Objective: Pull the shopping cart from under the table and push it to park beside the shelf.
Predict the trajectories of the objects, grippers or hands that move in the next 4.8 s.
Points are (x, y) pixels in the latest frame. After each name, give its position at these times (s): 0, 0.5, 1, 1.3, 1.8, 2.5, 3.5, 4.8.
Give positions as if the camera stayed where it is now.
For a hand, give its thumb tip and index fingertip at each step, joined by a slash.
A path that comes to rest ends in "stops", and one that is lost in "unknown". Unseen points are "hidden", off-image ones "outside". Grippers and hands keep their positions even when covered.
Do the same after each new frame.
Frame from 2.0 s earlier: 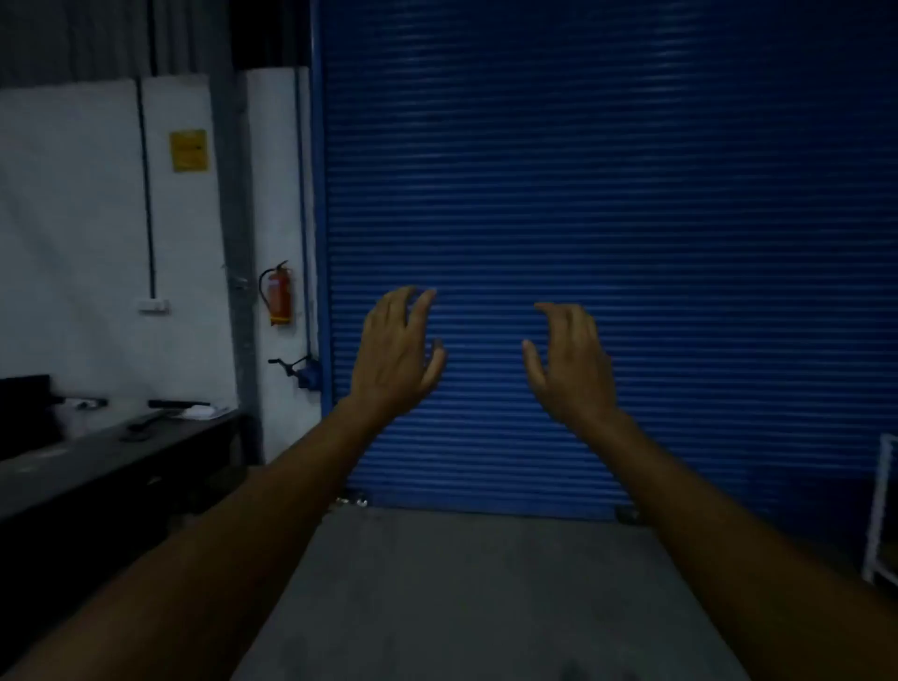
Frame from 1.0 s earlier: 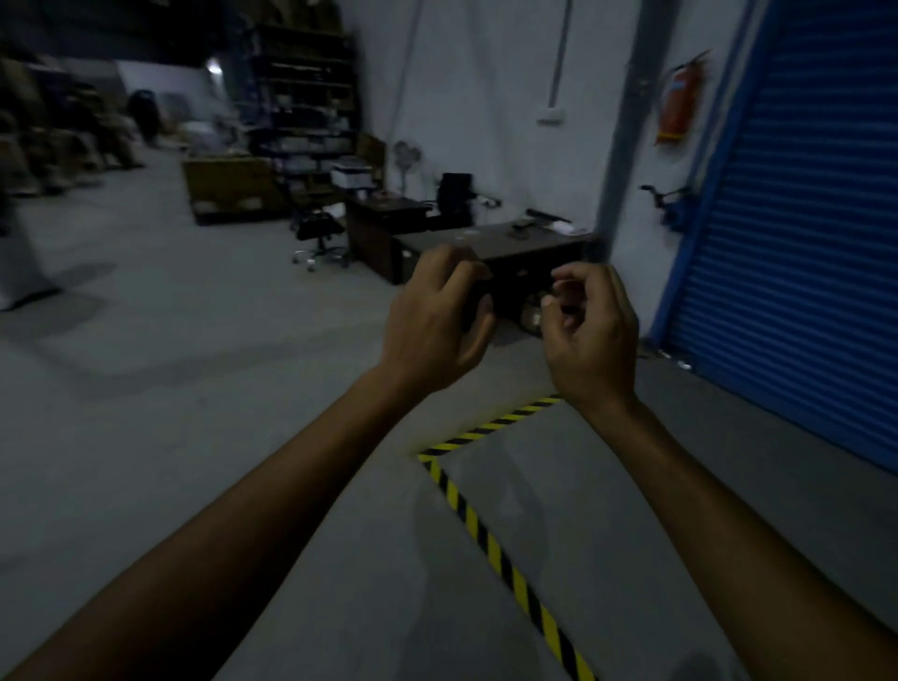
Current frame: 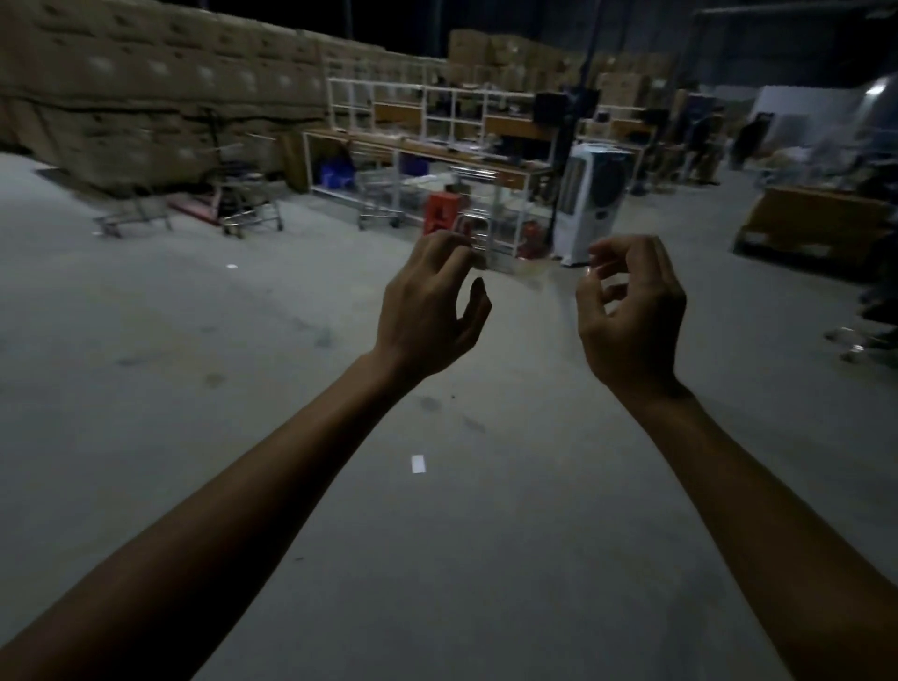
left hand: (476, 278)/(472, 269) (469, 193)/(452, 202) (404, 156)/(393, 142) (337, 134)/(327, 117) (239, 132)/(221, 116) (181, 151)/(158, 137) (255, 163)/(230, 150) (378, 119)/(366, 110)
right hand: (595, 269)/(595, 257) (542, 168)/(545, 178) (465, 138)/(467, 154) (381, 115)/(385, 117) (275, 116)/(275, 109) (202, 129)/(186, 119) (273, 145)/(250, 121) (401, 119)/(405, 108)

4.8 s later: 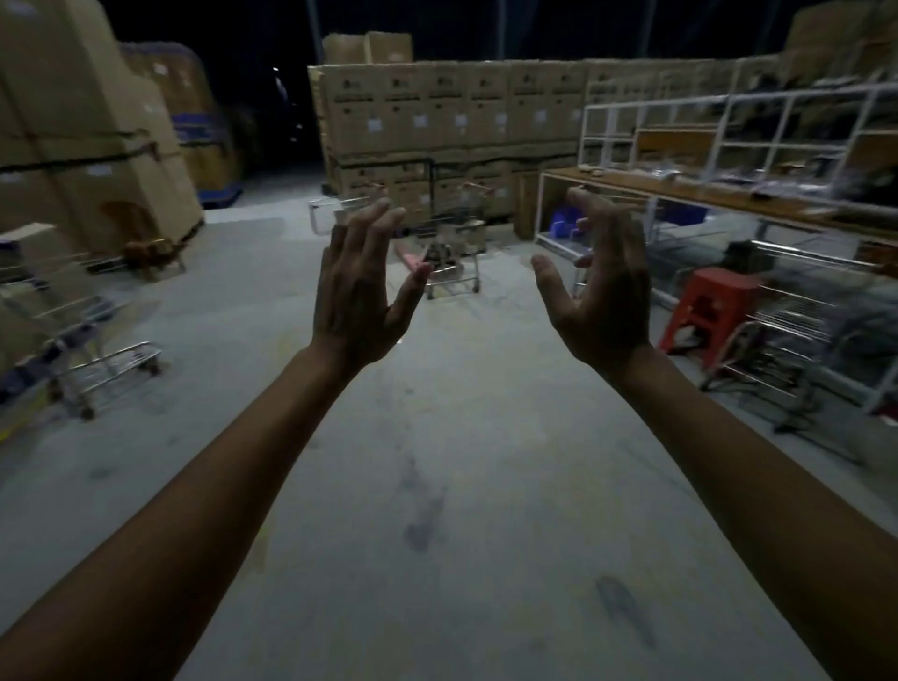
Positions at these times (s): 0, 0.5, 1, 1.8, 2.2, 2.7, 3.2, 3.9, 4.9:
metal shopping cart with red handle ends: (797, 317) (797, 317) (797, 317) (797, 317) (797, 317) (797, 317) (797, 317) (813, 298) (814, 299)
left hand: (426, 256)/(397, 214) (535, 182)/(521, 160) (669, 189)/(661, 172) (770, 183)/(767, 167) (778, 172)/(777, 159) (795, 187)/(795, 174) (805, 226)/(803, 216) (778, 258)/(769, 260) (788, 259)/(769, 264)
right hand: (540, 248)/(575, 197) (604, 189)/(631, 159) (729, 198)/(758, 178) (850, 186)/(874, 170) (836, 172)/(858, 159) (849, 188)/(869, 178) (831, 230)/(860, 220) (826, 269)/(843, 267) (826, 259)/(844, 280)

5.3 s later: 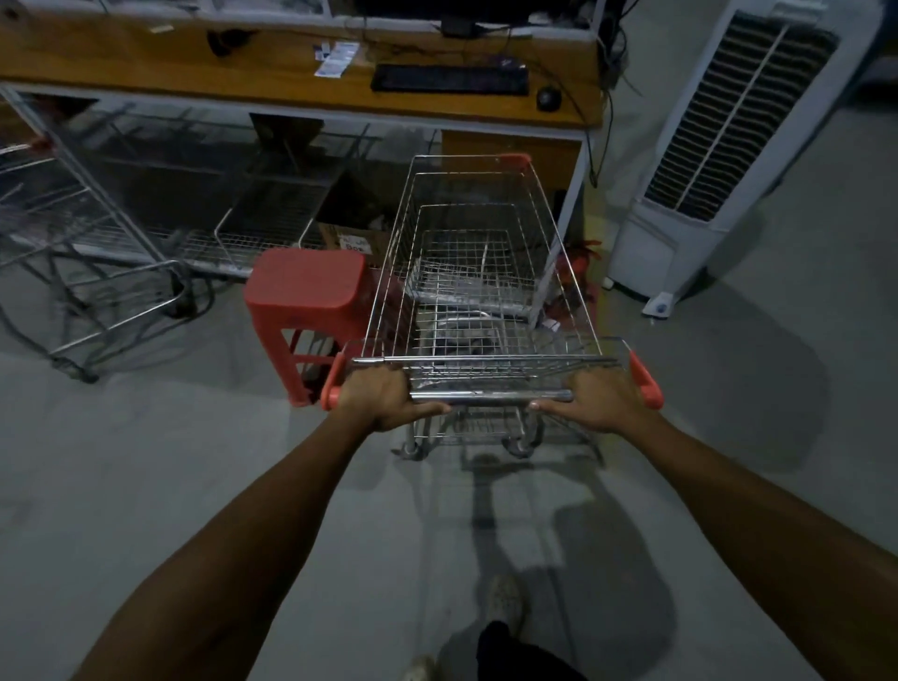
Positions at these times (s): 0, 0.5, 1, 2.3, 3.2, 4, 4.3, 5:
metal shopping cart with red handle ends: (471, 288) (532, 376) (717, 533) hidden hidden hidden hidden hidden
left hand: (449, 407)/(391, 409) (479, 504)/(417, 476) (617, 671)/(539, 601) unknown
right hand: (530, 401)/(558, 397) (577, 525)/(629, 537) outside unknown

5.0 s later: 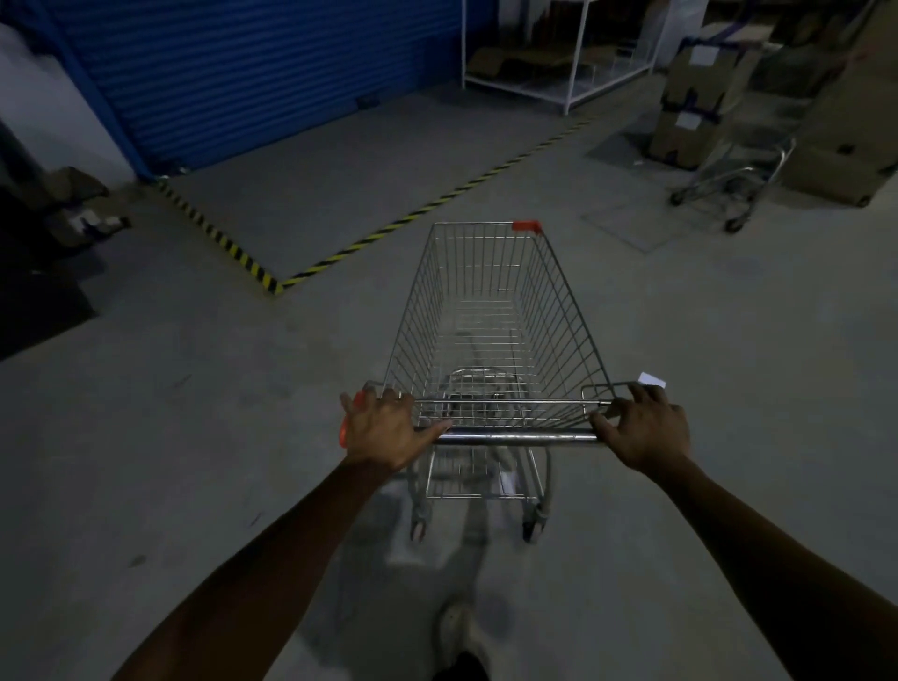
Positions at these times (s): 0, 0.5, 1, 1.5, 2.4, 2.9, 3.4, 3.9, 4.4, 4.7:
metal shopping cart with red handle ends: (484, 333) (543, 225) (583, 157) (587, 111) (604, 57) (603, 41) (604, 24) (612, 13) (609, 6) outside
left hand: (450, 420)/(405, 408) (516, 291)/(485, 286) (567, 207)/(534, 210) (575, 146)/(548, 153) (592, 82)/(572, 89) (595, 61)/(575, 72) (595, 35)/(578, 52) (604, 28)/(590, 38) (609, 16)/(590, 31) (605, 10)/(591, 24)
right hand: (594, 413)/(610, 419) (626, 290)/(636, 298) (654, 200)/(662, 205) (647, 142)/(650, 156) (646, 79)/(648, 91) (641, 61)/(643, 70) (638, 44)/(640, 49) (644, 27)/(646, 35) (640, 23)/(642, 27) (633, 9)/(632, 19)

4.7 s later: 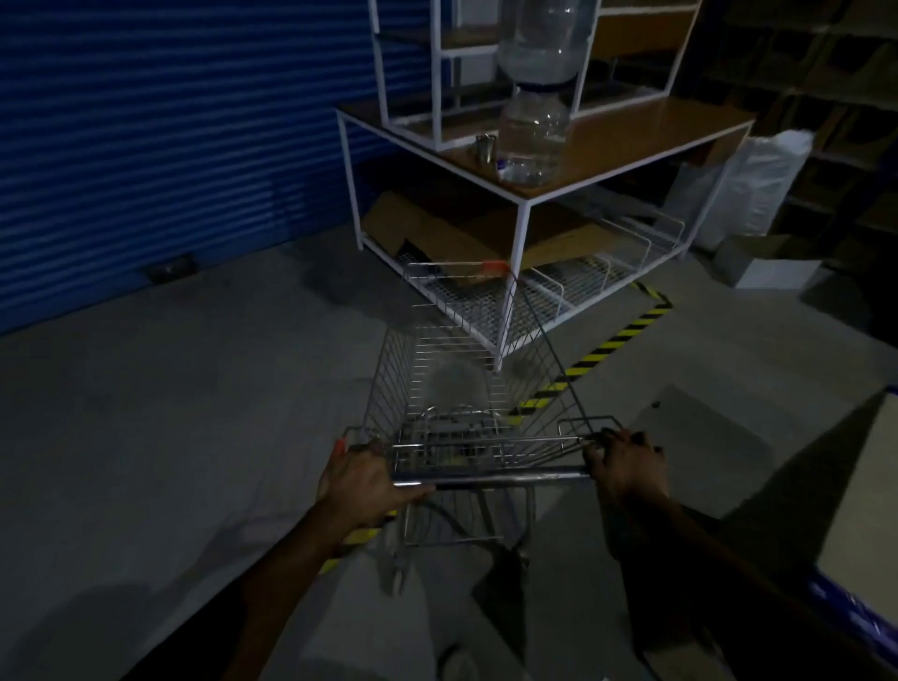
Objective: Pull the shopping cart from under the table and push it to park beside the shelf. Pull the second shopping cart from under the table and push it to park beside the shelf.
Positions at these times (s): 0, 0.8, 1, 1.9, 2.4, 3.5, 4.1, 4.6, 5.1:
metal shopping cart with red handle ends: (457, 369) (445, 292) (440, 284) (422, 261) (422, 259) (422, 261) (418, 264) (418, 264) hidden
left hand: (435, 487)/(400, 472) (494, 320)/(459, 330) (509, 294)/(461, 322) (496, 261)/(464, 290) (502, 252)/(465, 286) (505, 253)/(464, 282) (488, 220)/(462, 224) (360, 217)/(326, 215) (65, 427)/outside
right hand: (589, 446)/(594, 443) (572, 287)/(575, 284) (568, 271)/(569, 269) (549, 227)/(552, 237) (547, 224)/(547, 233) (548, 229)/(552, 238) (528, 201)/(520, 198) (393, 189)/(372, 168) (122, 340)/(59, 301)

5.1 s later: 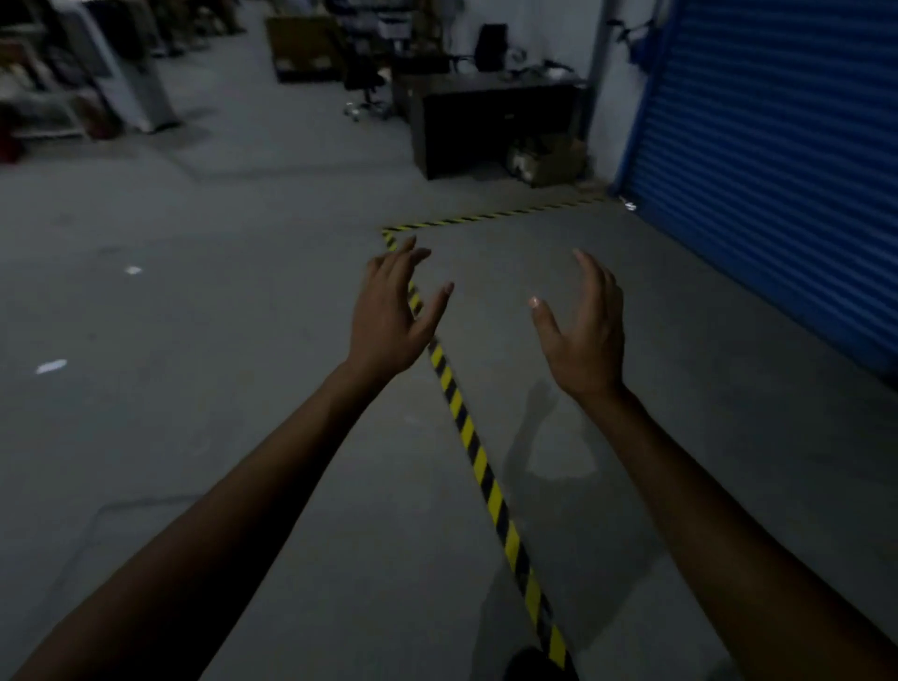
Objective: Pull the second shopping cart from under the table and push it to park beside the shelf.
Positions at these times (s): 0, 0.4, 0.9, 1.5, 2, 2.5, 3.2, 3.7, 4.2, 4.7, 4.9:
left hand: (446, 283)/(426, 256) (304, 207)/(283, 194) (217, 128)/(195, 121) (119, 73)/(97, 66) (109, 47)/(91, 41) (76, 34)/(58, 27) (19, 25)/(3, 18) outside outside outside outside
right hand: (536, 296)/(574, 254) (373, 203)/(391, 174) (273, 125)/(279, 103) (167, 69)/(170, 53) (147, 44)/(148, 34) (110, 34)/(109, 25) (48, 19)/(49, 12) outside outside outside outside

